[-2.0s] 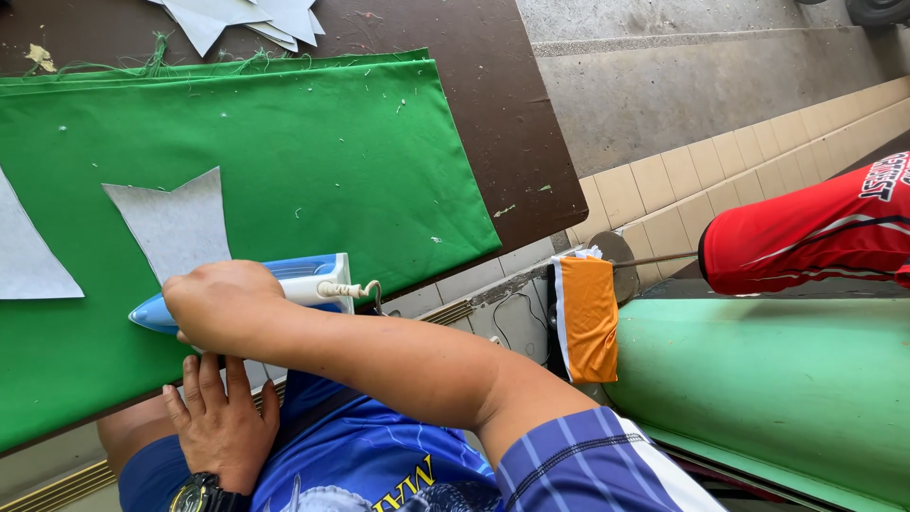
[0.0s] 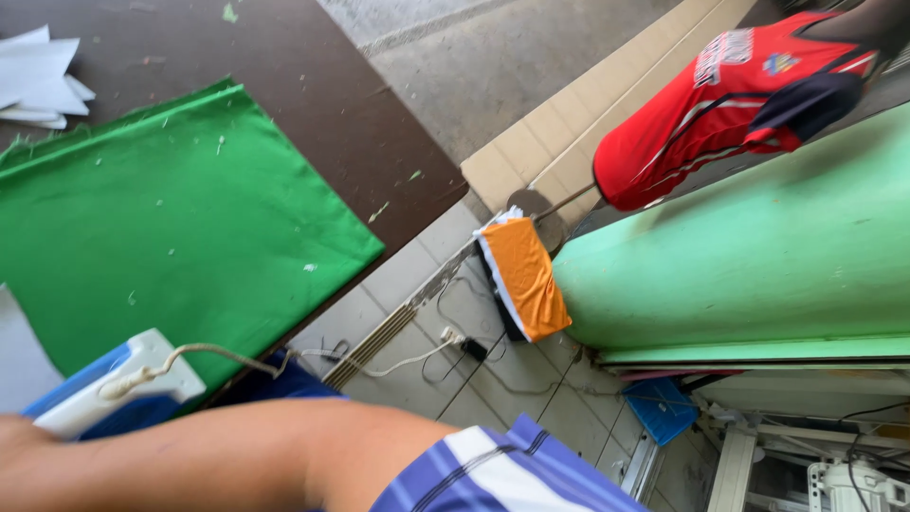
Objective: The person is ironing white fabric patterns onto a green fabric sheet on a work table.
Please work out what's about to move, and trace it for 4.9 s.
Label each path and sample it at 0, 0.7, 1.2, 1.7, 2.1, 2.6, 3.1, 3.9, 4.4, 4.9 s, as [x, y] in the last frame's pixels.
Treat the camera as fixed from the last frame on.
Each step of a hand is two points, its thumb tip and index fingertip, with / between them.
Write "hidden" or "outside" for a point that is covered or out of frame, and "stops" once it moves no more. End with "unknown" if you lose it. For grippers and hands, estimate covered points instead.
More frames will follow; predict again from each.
blue and white iron: [102, 398] [158, 387] [90, 370] [31, 329] [98, 288] [232, 248] [237, 245] [240, 250] [219, 308] [158, 355]
white notched fabric piece: [20, 356] [20, 356] [20, 356] [20, 356] outside outside outside outside stops
right hand: [20, 477]/[20, 477] [114, 463]/[100, 418] [20, 439]/[20, 392] outside [15, 308]/[74, 261] [165, 249]/[197, 198] [173, 246]/[204, 197] [175, 249]/[204, 199] [163, 325]/[170, 279] [114, 404]/[97, 357]

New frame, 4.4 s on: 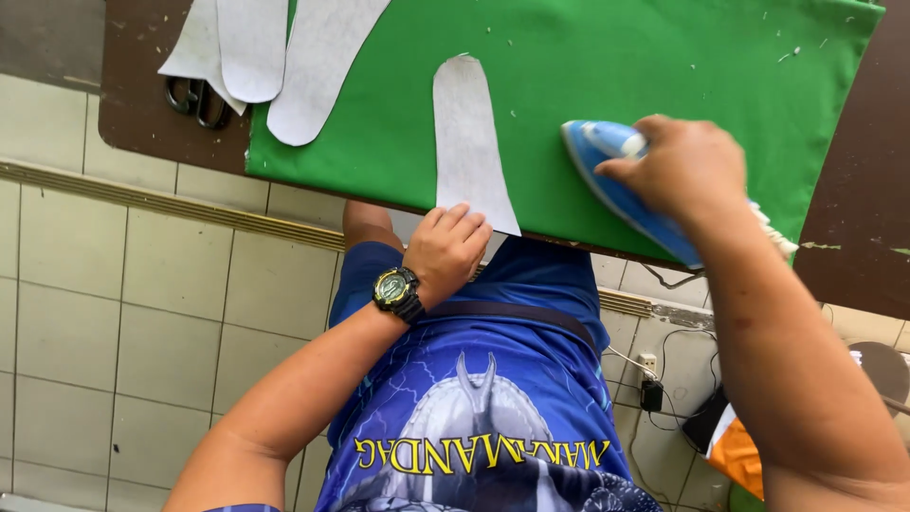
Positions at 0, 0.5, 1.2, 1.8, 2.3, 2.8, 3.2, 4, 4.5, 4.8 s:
blue and white iron: [640, 192] [585, 185] [521, 154] [503, 83] [512, 157] [506, 133] [487, 77] [514, 181] [499, 92] [504, 126]
left hand: [487, 232]/[485, 227] [448, 220]/[455, 224] [458, 220]/[459, 226] [458, 216]/[459, 226] [460, 227]/[457, 234] [459, 218]/[456, 227] [450, 215]/[457, 224] [456, 224]/[463, 230] [446, 221]/[448, 229] [438, 228]/[444, 232]
right hand: [602, 165]/[638, 134] [533, 186]/[554, 144] [463, 159]/[492, 126] [443, 63]/[483, 39] [458, 165]/[486, 134] [453, 134]/[482, 103] [441, 61]/[478, 35] [464, 189]/[493, 153] [450, 78]/[484, 39] [453, 124]/[480, 85]

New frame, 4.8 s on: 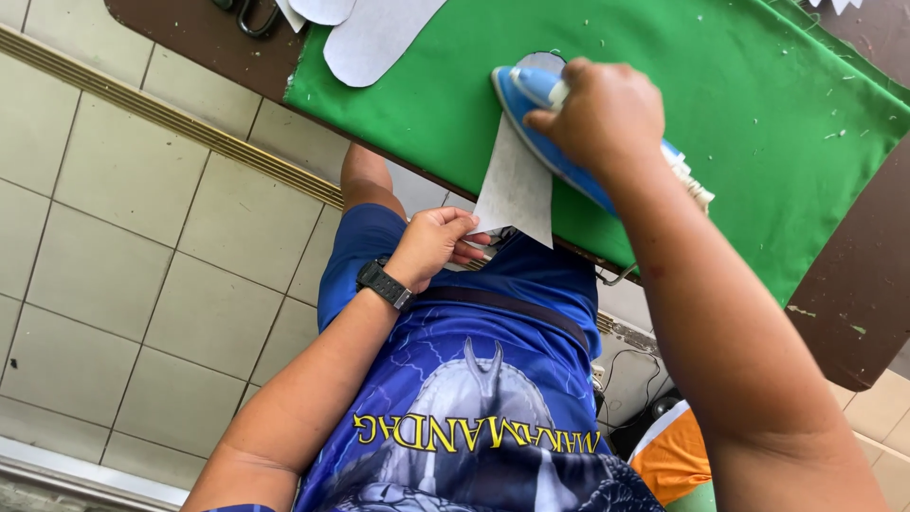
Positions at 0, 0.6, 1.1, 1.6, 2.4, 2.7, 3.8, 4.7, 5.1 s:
blue and white iron: [580, 135] [580, 247] [676, 340] [672, 344] [608, 235] [600, 197] [607, 179] [662, 88] [632, 162]
white notched fabric piece: [519, 159] [521, 156] [612, 72] [599, 86] [572, 133] [570, 130] [571, 124] [548, 138] [544, 148]
left hand: [475, 218]/[478, 224] [543, 75]/[552, 57] [542, 136]/[559, 126] [587, 124]/[585, 103] [524, 214]/[522, 225] [523, 220]/[522, 232] [515, 216]/[510, 229] [507, 212]/[507, 217] [511, 217]/[506, 221]
right hand: [529, 118]/[567, 86] [526, 250]/[560, 225] [662, 322]/[691, 304] [664, 325]/[693, 308] [569, 226]/[599, 194] [549, 189]/[582, 162] [552, 168]/[578, 150] [616, 54]/[642, 41] [580, 146]/[599, 128]

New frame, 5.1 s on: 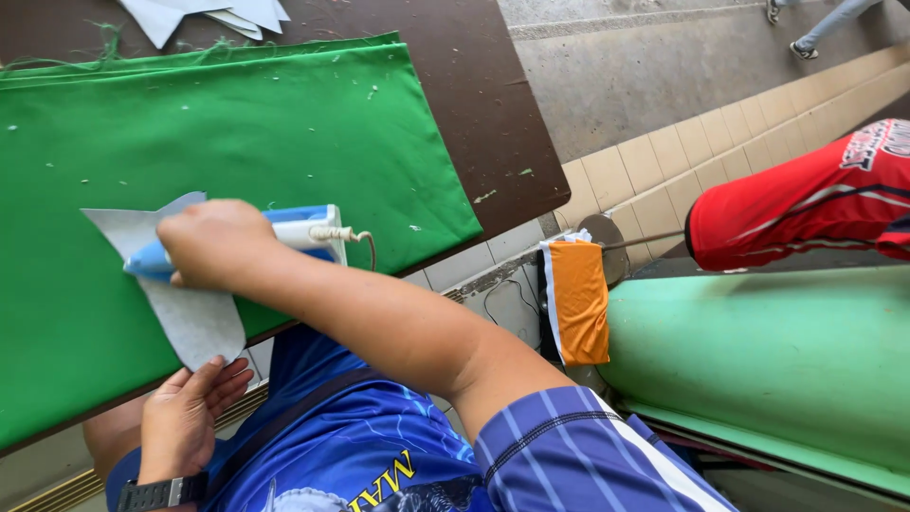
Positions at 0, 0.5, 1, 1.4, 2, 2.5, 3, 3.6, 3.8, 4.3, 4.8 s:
blue and white iron: [242, 246] [254, 297] [271, 293] [249, 298] [280, 295] [260, 312] [233, 242] [227, 152] [268, 131] [282, 261] [272, 212]
white notched fabric piece: [182, 292] [173, 254] [171, 249] [170, 246] [213, 265] [195, 270] [196, 289] [207, 266] [208, 270] [216, 278] [213, 268]
left hand: [219, 361]/[222, 365] [218, 355]/[227, 351] [196, 363]/[204, 361] [205, 351]/[213, 356] [236, 369]/[242, 353] [228, 378]/[241, 364] [230, 345]/[245, 354] [209, 307]/[219, 308] [209, 309]/[220, 312] [225, 314]/[232, 314] [224, 312]/[232, 311]
right hand: [179, 280]/[184, 251] [181, 325]/[179, 325] [213, 329]/[207, 332] [163, 341]/[170, 353] [243, 346]/[240, 305] [221, 355]/[221, 312] [183, 274]/[191, 229] [170, 154]/[190, 105] [212, 125]/[243, 89] [234, 277]/[240, 233] [239, 216]/[246, 173]

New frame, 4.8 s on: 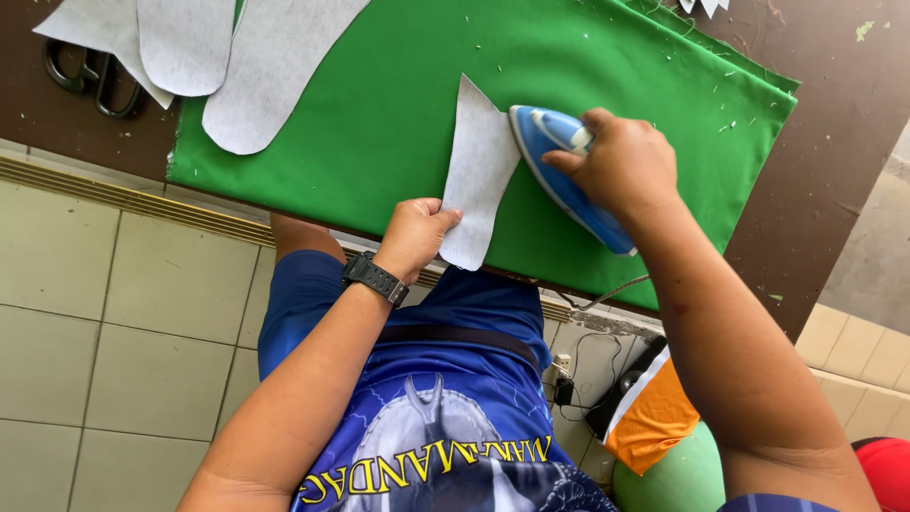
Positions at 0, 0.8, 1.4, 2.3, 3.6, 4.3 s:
blue and white iron: [576, 174] [669, 228] [538, 239] [556, 212] [602, 271] [601, 267]
white notched fabric piece: [479, 174] [485, 145] [478, 202] [459, 184] outside [202, 88]
white notched fabric piece: [276, 64] [276, 64] [276, 64] [276, 64] [276, 64] [322, 74]
left hand: [460, 214]/[463, 217] [477, 110]/[475, 117] [406, 159]/[363, 131] [415, 171]/[413, 169] outside [313, 140]/[313, 145]
right hand: [552, 158]/[584, 124] [651, 197]/[690, 180] [496, 223]/[523, 189] [531, 189]/[564, 156] [583, 235]/[620, 216] [584, 234]/[619, 217]

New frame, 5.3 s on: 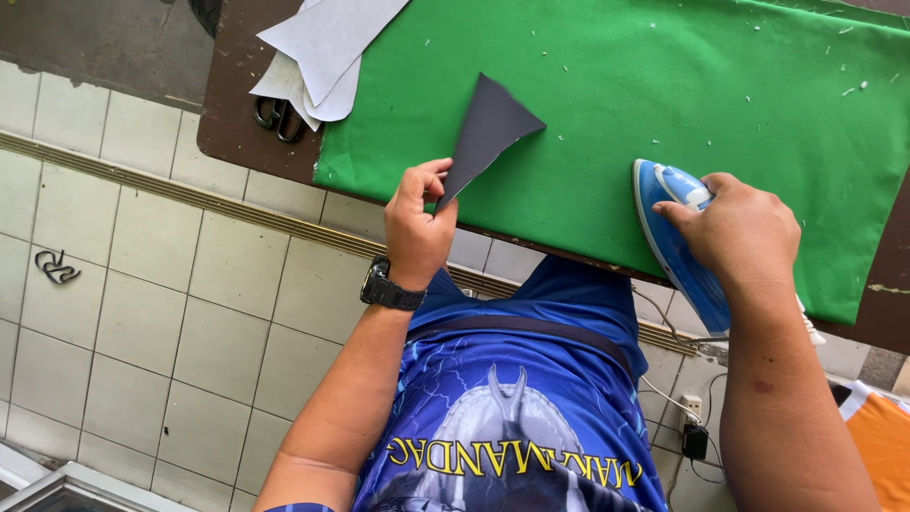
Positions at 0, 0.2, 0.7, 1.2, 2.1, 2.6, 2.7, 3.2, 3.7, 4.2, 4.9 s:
blue and white iron: [687, 242] [686, 239] [690, 233] [592, 220] [613, 220] [618, 203] [616, 199] [613, 193] [616, 204] [610, 196] [603, 126]
white notched fabric piece: [486, 135] [572, 95] [536, 176] [537, 172] [530, 199] [534, 189] [533, 187] [534, 184] [531, 190] [530, 186] [539, 187]
left hand: [449, 192]/[439, 196] [493, 145]/[474, 145] [494, 222]/[496, 212] [510, 229]/[511, 225] [569, 124]/[575, 111] [561, 104]/[572, 110] [558, 100]/[570, 103] [552, 107]/[565, 101] [548, 139]/[563, 118] [509, 126]/[502, 81] [491, 232]/[492, 247]
right hand: [659, 206]/[706, 191] [660, 203]/[704, 192] [658, 200]/[706, 181] [549, 218]/[570, 184] [567, 219]/[595, 186] [570, 197]/[599, 166] [569, 193]/[599, 161] [568, 193]/[597, 162] [568, 207]/[597, 176] [569, 186]/[603, 157] [573, 99]/[606, 64]

